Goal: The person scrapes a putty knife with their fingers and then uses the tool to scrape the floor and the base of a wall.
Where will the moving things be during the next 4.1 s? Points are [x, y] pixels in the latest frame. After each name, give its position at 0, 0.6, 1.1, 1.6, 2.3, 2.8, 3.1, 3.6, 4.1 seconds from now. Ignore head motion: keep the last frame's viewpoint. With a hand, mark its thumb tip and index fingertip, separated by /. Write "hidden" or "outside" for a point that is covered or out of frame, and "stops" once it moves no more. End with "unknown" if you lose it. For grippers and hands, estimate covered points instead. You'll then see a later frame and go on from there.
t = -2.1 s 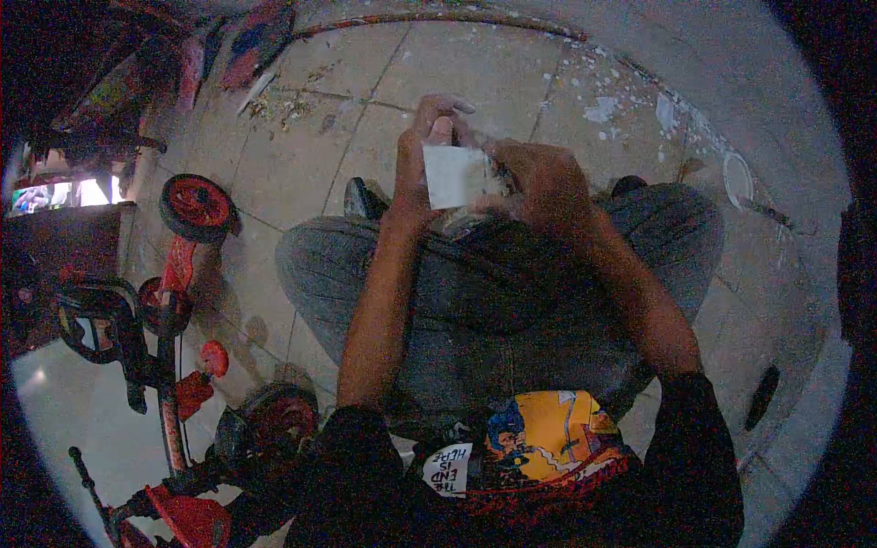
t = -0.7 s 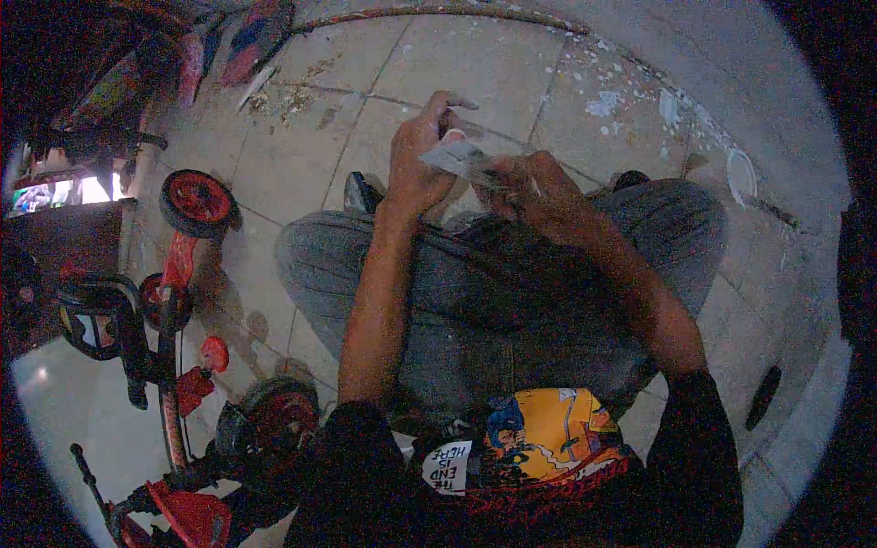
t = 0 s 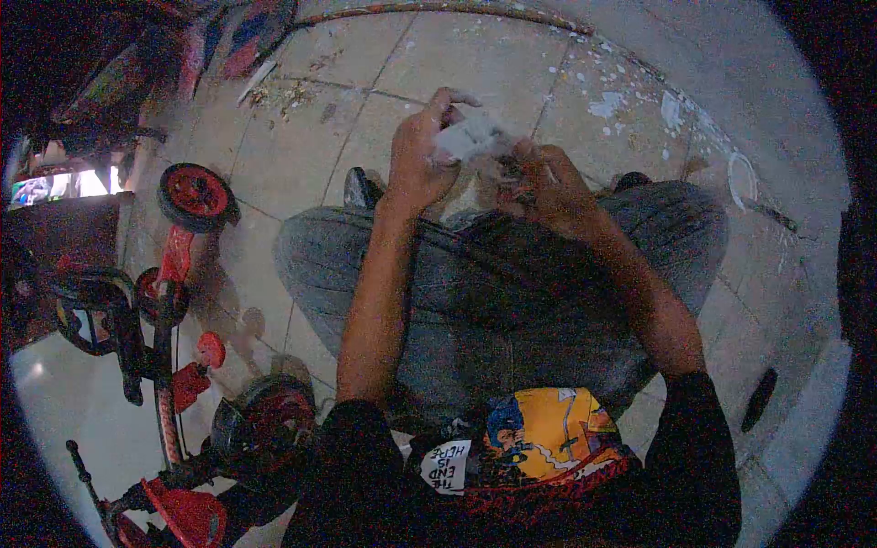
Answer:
metal putty knife with paint-stained handle: [502, 156] [494, 169] [497, 165] [490, 170] [501, 189] [499, 181] [498, 177] [501, 165] [501, 168]
left hand: [477, 138]/[471, 102] [477, 135]/[469, 102] [483, 128]/[471, 98] [471, 117]/[472, 101] [473, 124]/[461, 100] [475, 125]/[457, 96] [474, 124]/[451, 98] [471, 113]/[448, 90] [473, 110]/[449, 95]
right hand: [514, 140]/[490, 171] [508, 176]/[501, 165] [515, 159]/[499, 171] [493, 183]/[485, 177] [480, 217]/[492, 170] [475, 212]/[494, 159] [475, 204]/[497, 157] [471, 199]/[493, 157] [477, 188]/[502, 150]

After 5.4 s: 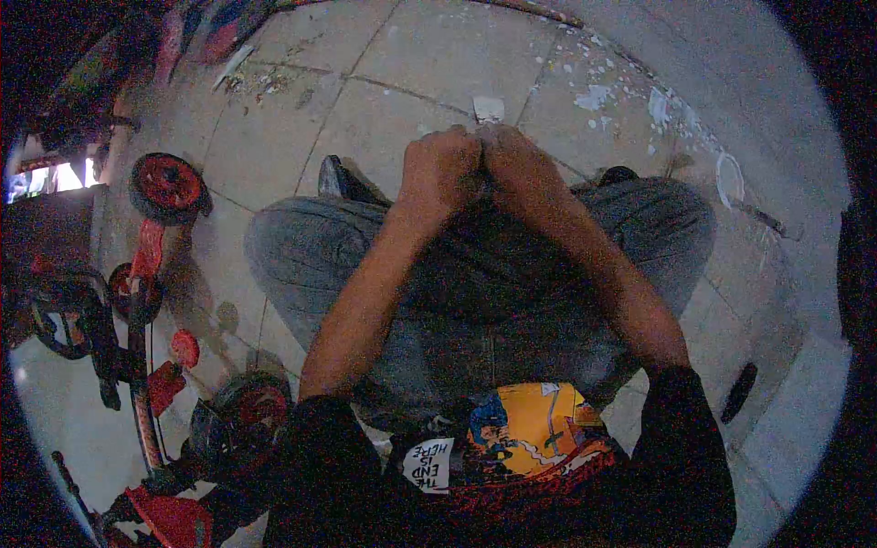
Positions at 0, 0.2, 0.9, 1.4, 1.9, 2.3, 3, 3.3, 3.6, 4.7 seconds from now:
metal putty knife with paint-stained handle: [486, 130] [486, 131] [489, 131] [514, 114] [527, 121] [554, 91] [586, 130] [576, 112] stops
left hand: [477, 168]/[466, 153] [481, 166]/[468, 154] [473, 164]/[466, 150] [490, 164]/[484, 146] [492, 171]/[488, 151] [508, 154]/[503, 105] [507, 171]/[502, 116] [512, 177]/[506, 129] [519, 177]/[507, 133] [517, 182]/[506, 149]
right hand: [493, 164]/[483, 132] [492, 156]/[482, 128] [489, 145]/[484, 134] [502, 143]/[503, 134] [504, 149]/[508, 144] [548, 102]/[565, 91] [609, 133]/[610, 117] [586, 124]/[588, 107] [578, 126]/[584, 114] [583, 144]/[587, 121]

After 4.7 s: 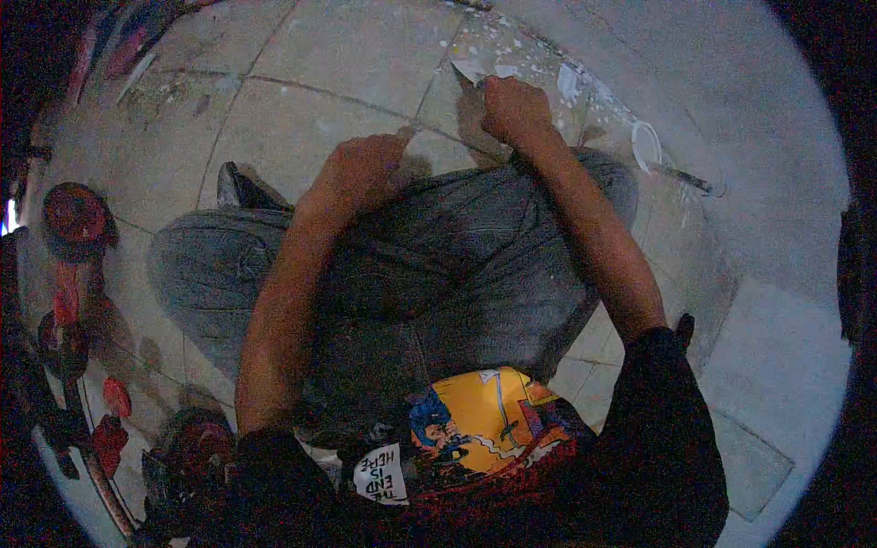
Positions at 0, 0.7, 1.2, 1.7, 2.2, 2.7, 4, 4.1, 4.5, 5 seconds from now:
metal putty knife with paint-stained handle: [478, 88] [477, 83] [480, 83] [482, 71] [471, 84] [463, 68] [456, 118] [445, 133] [461, 132] [473, 127]
left hand: [418, 164]/[404, 131] [411, 170]/[397, 125] [410, 167]/[395, 120] [412, 163]/[397, 120] [400, 175]/[390, 141] [396, 172]/[399, 139] [390, 169]/[393, 154] [391, 169]/[395, 153] [395, 178]/[396, 153] [399, 181]/[399, 153]
right hand: [487, 116]/[490, 93] [483, 98]/[488, 83] [489, 102]/[491, 82] [498, 98]/[497, 79] [484, 100]/[486, 86] [475, 87]/[472, 73] [462, 149]/[470, 129] [446, 172]/[455, 163] [441, 160]/[451, 155] [447, 143]/[453, 132]

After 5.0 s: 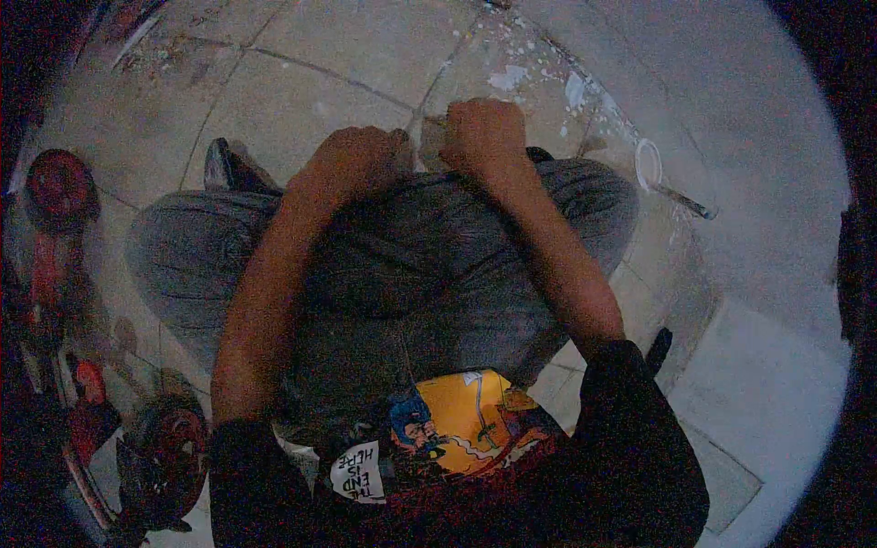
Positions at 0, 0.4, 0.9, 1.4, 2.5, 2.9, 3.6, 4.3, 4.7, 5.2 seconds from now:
metal putty knife with paint-stained handle: [478, 121] [486, 120] [497, 117] [502, 115] [486, 113] [484, 115] [489, 106] [490, 109] [497, 104] [497, 103]
left hand: [394, 167]/[397, 139] [399, 164]/[397, 140] [399, 160]/[398, 139] [406, 171]/[401, 143] [407, 168]/[410, 141] [409, 172]/[409, 140] [408, 171]/[402, 140] [386, 168]/[384, 144] [415, 170]/[406, 139] [401, 171]/[392, 142]
right hand: [450, 134]/[457, 123] [452, 139]/[459, 128] [453, 146]/[461, 137] [448, 136]/[451, 126] [434, 132]/[436, 127] [431, 138]/[435, 132] [435, 122]/[437, 117] [441, 130]/[442, 117] [446, 124]/[446, 116] [440, 121]/[441, 111]

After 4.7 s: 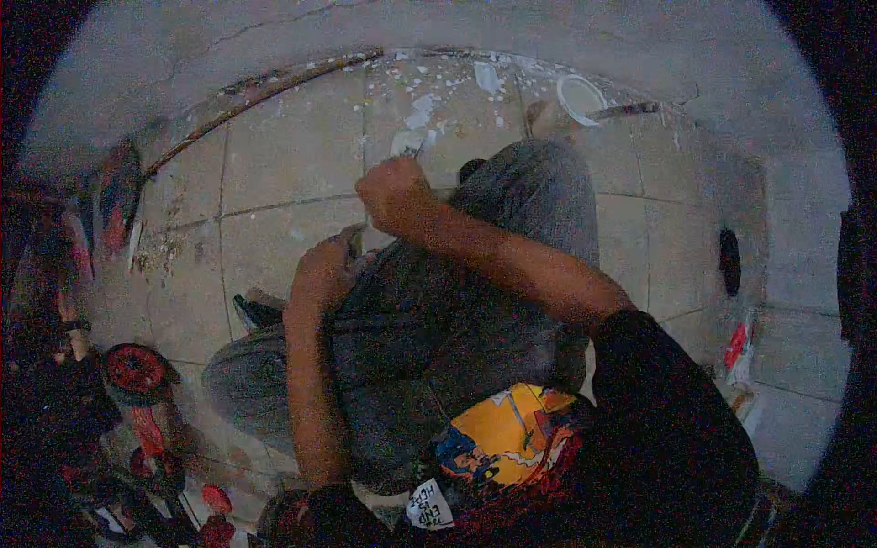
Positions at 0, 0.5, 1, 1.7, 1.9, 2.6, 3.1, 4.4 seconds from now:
metal putty knife with paint-stained handle: [404, 155] [405, 152] [410, 144] [402, 146] [394, 162] [378, 160] [386, 153] [388, 143]
left hand: [370, 252]/[354, 230] [365, 256]/[349, 238] [357, 257]/[355, 230] [360, 252]/[350, 222] [364, 223]/[337, 182] [378, 179]/[361, 161] [377, 178]/[359, 157] [370, 172]/[371, 147]
right hand: [376, 199]/[373, 192] [372, 198]/[368, 190] [385, 185]/[383, 179] [384, 193]/[385, 185] [376, 212]/[376, 203] [324, 276]/[309, 250] [397, 224]/[398, 220] [383, 238]/[386, 236]

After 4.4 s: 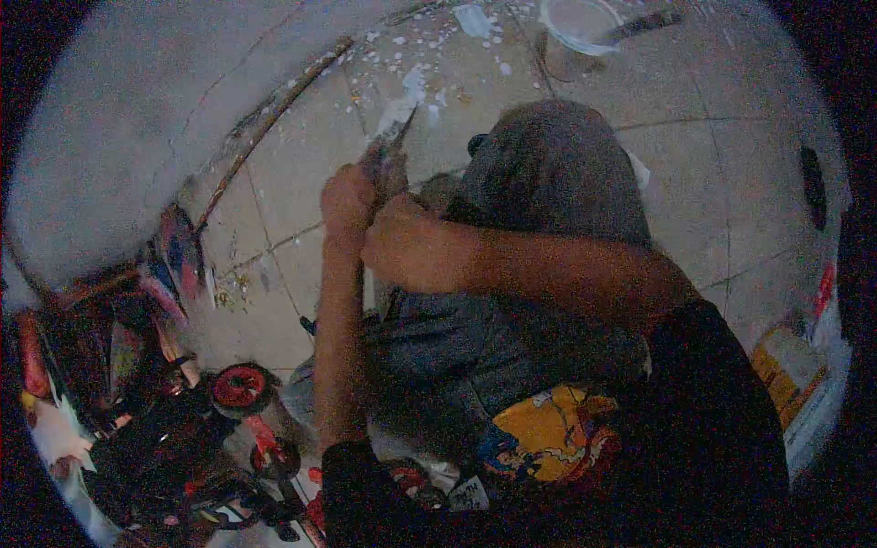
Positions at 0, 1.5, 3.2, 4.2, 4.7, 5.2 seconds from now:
metal putty knife with paint-stained handle: [388, 138] [402, 141] [424, 139] [417, 132] [395, 137] [392, 154]
left hand: [379, 177]/[373, 149] [408, 178]/[396, 170] [441, 157]/[427, 150] [413, 155]/[396, 142] [386, 174]/[373, 152] [383, 191]/[377, 164]
right hand: [401, 256]/[405, 252] [385, 231]/[375, 208] [427, 230]/[426, 215] [428, 227]/[418, 204] [427, 223]/[429, 213] [418, 208]/[415, 201]

